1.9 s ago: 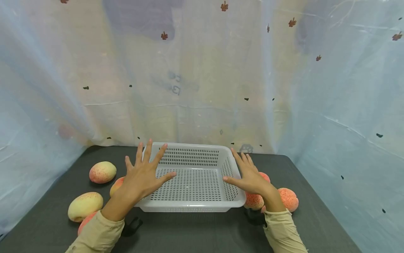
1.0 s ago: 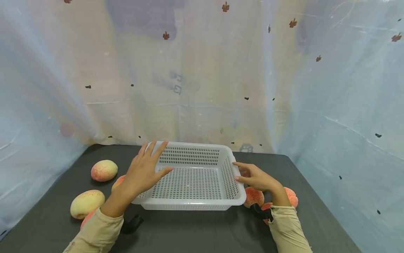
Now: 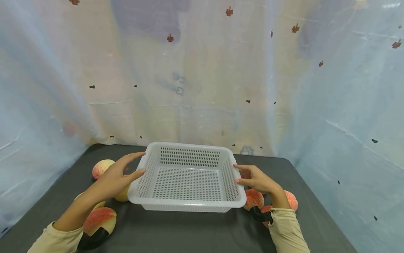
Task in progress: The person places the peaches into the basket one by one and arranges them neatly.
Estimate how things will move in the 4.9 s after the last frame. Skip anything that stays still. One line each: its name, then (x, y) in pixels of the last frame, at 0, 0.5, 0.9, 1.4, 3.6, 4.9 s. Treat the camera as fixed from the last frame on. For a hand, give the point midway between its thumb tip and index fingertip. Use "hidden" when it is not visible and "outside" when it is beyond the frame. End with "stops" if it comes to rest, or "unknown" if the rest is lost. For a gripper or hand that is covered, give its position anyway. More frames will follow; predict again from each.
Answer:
pale yellow peach: (88, 202) (88, 202) (88, 202) (88, 202) (87, 197) (102, 171)
left hand: (142, 161) (124, 169) (113, 170) (97, 173) (84, 189) (98, 165)

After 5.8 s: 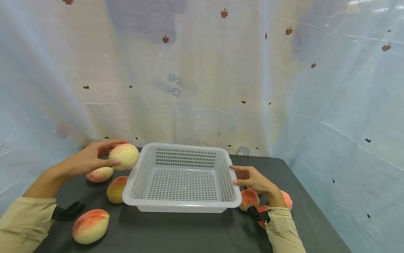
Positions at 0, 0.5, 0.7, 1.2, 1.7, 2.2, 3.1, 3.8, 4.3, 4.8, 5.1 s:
pale yellow peach: (124, 157) (137, 151) (142, 149) (152, 144) (161, 149) (164, 154) (161, 166) stops
left hand: (122, 152) (135, 146) (140, 144) (152, 140) (161, 145) (163, 152) (161, 166) (164, 157) (162, 150) (153, 148) (146, 149)

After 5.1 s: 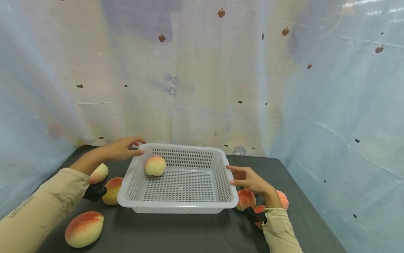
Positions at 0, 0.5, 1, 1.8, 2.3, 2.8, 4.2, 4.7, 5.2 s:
red and cream speckled peach: (98, 174) (98, 174) (98, 174) (98, 174) (95, 168) (95, 164) (101, 148) (118, 148) (129, 148)
left hand: (142, 149) (126, 151) (111, 154) (93, 165) (92, 171) (90, 164) (101, 148) (115, 148) (127, 147)

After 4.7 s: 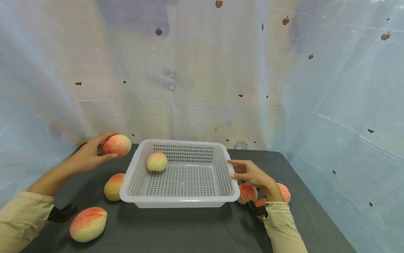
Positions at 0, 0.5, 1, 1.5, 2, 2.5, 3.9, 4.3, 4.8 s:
red and cream speckled peach: (117, 145) (129, 146) (142, 143) (152, 143) (162, 148) (167, 153) (177, 154) (176, 162) (177, 164)
left hand: (115, 145) (127, 144) (141, 142) (150, 142) (160, 147) (166, 152) (175, 154) (174, 160) (174, 162)

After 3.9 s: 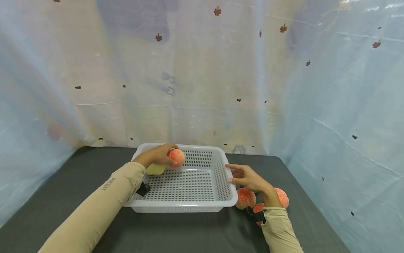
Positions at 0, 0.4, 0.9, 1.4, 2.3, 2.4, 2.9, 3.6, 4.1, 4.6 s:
red and cream speckled peach: (175, 158) (175, 165) (175, 168) stops
left hand: (174, 158) (172, 164) (172, 166) (172, 162) (168, 149) (168, 148) (156, 151) (119, 161) (107, 175) (108, 185)

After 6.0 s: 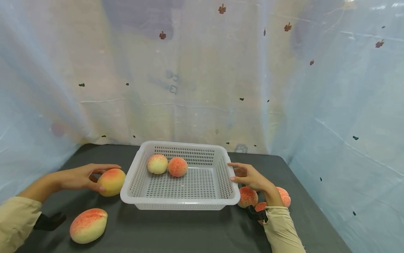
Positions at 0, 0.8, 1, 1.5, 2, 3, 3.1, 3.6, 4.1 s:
golden yellow peach with red blush: (111, 182) (107, 162) (108, 161) (114, 154) (127, 155) (148, 163) (149, 164) (151, 169) (153, 172)
left hand: (111, 178) (104, 158) (104, 156) (109, 151) (124, 151) (146, 160) (147, 162) (150, 166) (152, 170)

